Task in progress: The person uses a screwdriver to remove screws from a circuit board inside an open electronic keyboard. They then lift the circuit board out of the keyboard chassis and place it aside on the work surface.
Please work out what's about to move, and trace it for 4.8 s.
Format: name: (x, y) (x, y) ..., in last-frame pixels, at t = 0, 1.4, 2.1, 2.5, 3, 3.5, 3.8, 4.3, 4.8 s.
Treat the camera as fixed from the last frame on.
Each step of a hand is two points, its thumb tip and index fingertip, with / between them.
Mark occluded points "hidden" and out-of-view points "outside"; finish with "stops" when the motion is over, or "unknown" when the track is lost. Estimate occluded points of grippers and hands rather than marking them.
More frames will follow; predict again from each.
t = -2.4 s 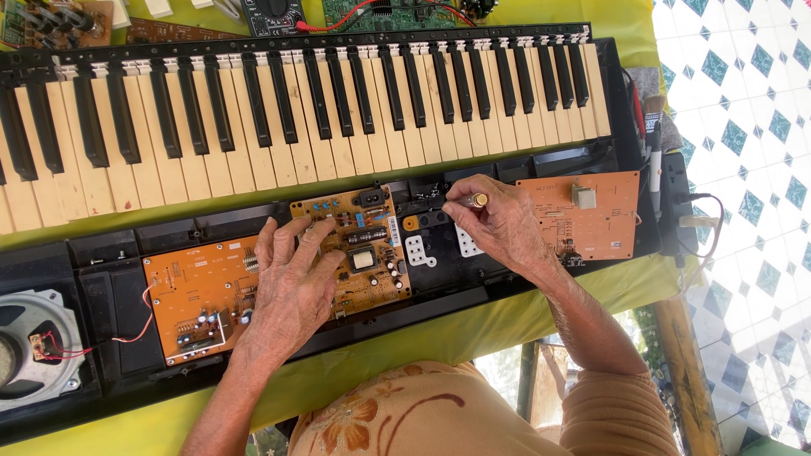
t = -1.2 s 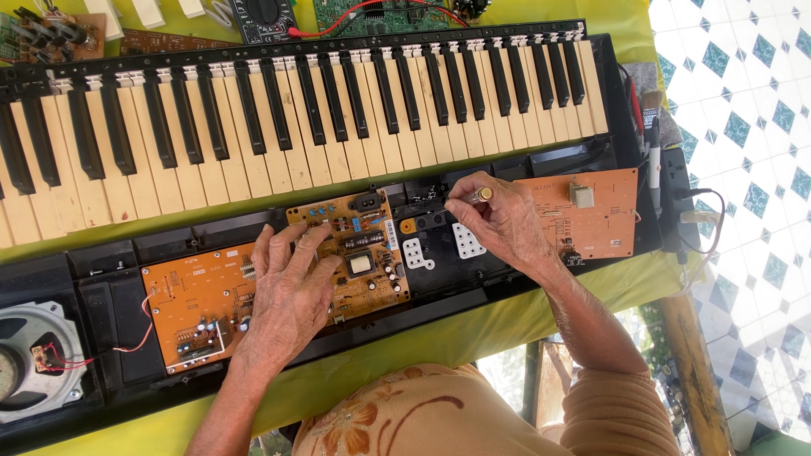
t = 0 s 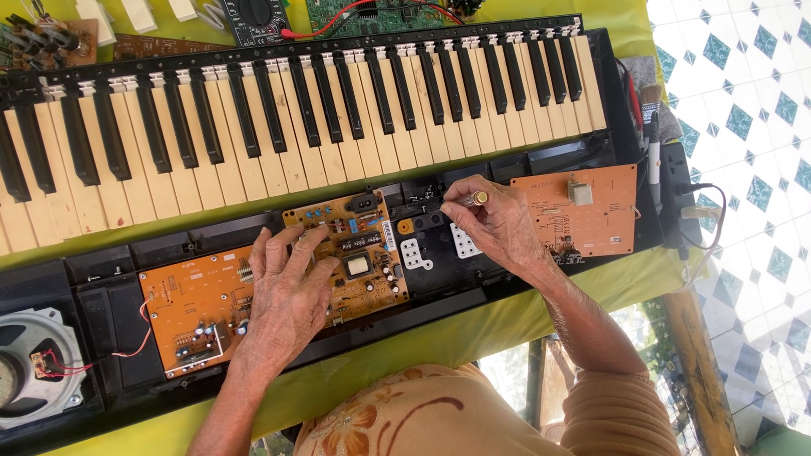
screwdriver with a gold-capped handle: (466, 201) (467, 238) (473, 233) (476, 228) (480, 230) (476, 231) stops
left hand: (320, 278)/(329, 269) (323, 275)/(333, 261) (322, 277)/(332, 267) (323, 278)/(332, 268) (321, 278)/(331, 267) (320, 277)/(332, 267) (334, 275)/(350, 263) (406, 220)/(412, 207) (386, 225)/(393, 219)
right hand: (446, 200)/(449, 197) (447, 236)/(448, 223) (456, 232)/(461, 222) (457, 224)/(461, 215) (461, 224)/(466, 217) (458, 226)/(461, 217) stops

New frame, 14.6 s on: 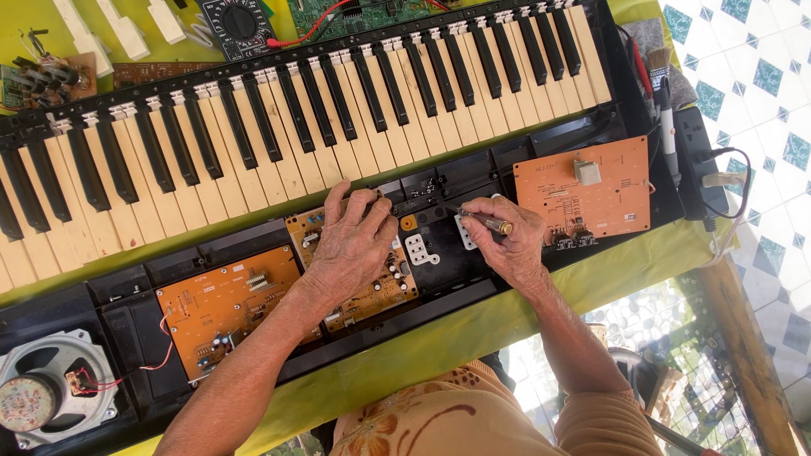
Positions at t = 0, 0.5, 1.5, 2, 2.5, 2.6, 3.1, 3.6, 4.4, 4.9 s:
screwdriver with a gold-capped handle: (483, 219) (483, 219) (476, 223) (476, 222) (472, 223) (476, 218) (480, 213) (476, 210) (466, 194) (477, 188)
left hand: (387, 233)/(385, 228) (387, 234)/(386, 228) (388, 234)/(385, 229) (387, 234)/(386, 229) (388, 234)/(385, 229) (388, 235)/(385, 229) (387, 234)/(384, 230) (382, 219)/(395, 208) (317, 329)/(327, 318) (326, 323)/(334, 312)
right hand: (463, 214)/(467, 209) (464, 214)/(467, 208) (459, 221)/(461, 212) (460, 220)/(462, 212) (456, 223)/(460, 213) (464, 219)/(469, 208) (468, 213)/(474, 204) (456, 202)/(459, 196) (446, 193)/(462, 185) (455, 183)/(468, 180)

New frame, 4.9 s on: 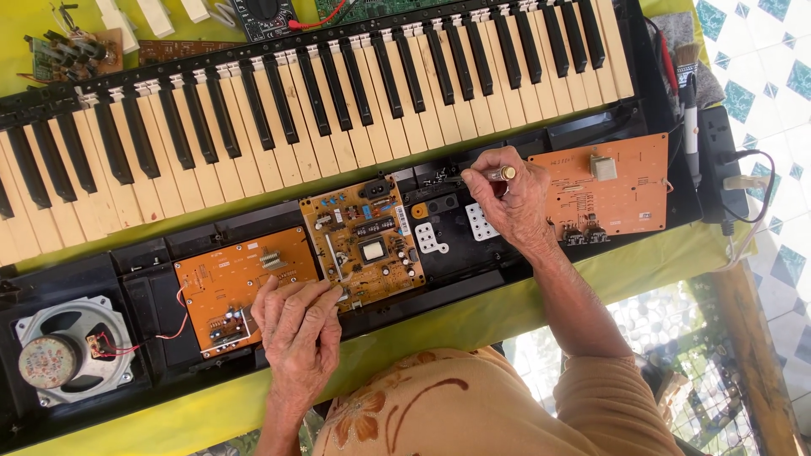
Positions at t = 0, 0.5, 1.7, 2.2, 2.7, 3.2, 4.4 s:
left hand: (333, 300)/(340, 289) (334, 296)/(341, 285) (338, 293)/(346, 283) (337, 292)/(344, 282) (338, 292)/(344, 281) (338, 292)/(346, 280) (380, 203)/(396, 195)

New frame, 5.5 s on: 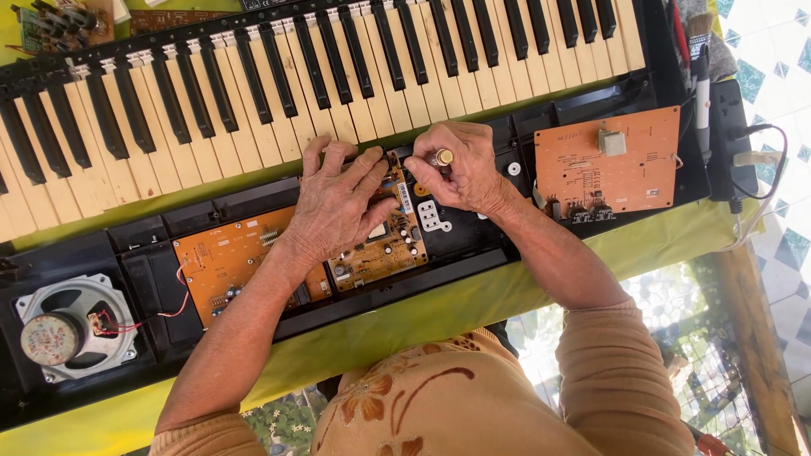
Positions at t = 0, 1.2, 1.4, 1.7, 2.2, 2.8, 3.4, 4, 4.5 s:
screwdriver with a gold-capped handle: (430, 160) (438, 153) (423, 185) (434, 176) (437, 165) (435, 147) (433, 165) (430, 153) (424, 142)
left hand: (399, 196)/(383, 169) (387, 182)/(382, 163) (388, 174)/(383, 162) (383, 169)/(383, 164) (386, 167)/(381, 164) (384, 162)/(380, 165) (379, 160)/(378, 160) stops
right hand: (407, 152)/(418, 159) (409, 137)/(429, 161) (389, 166)/(418, 183) (395, 156)/(425, 173) (404, 145)/(427, 166) (408, 135)/(426, 157) (403, 185)/(408, 172) (406, 159)/(418, 152) (406, 140)/(417, 130)

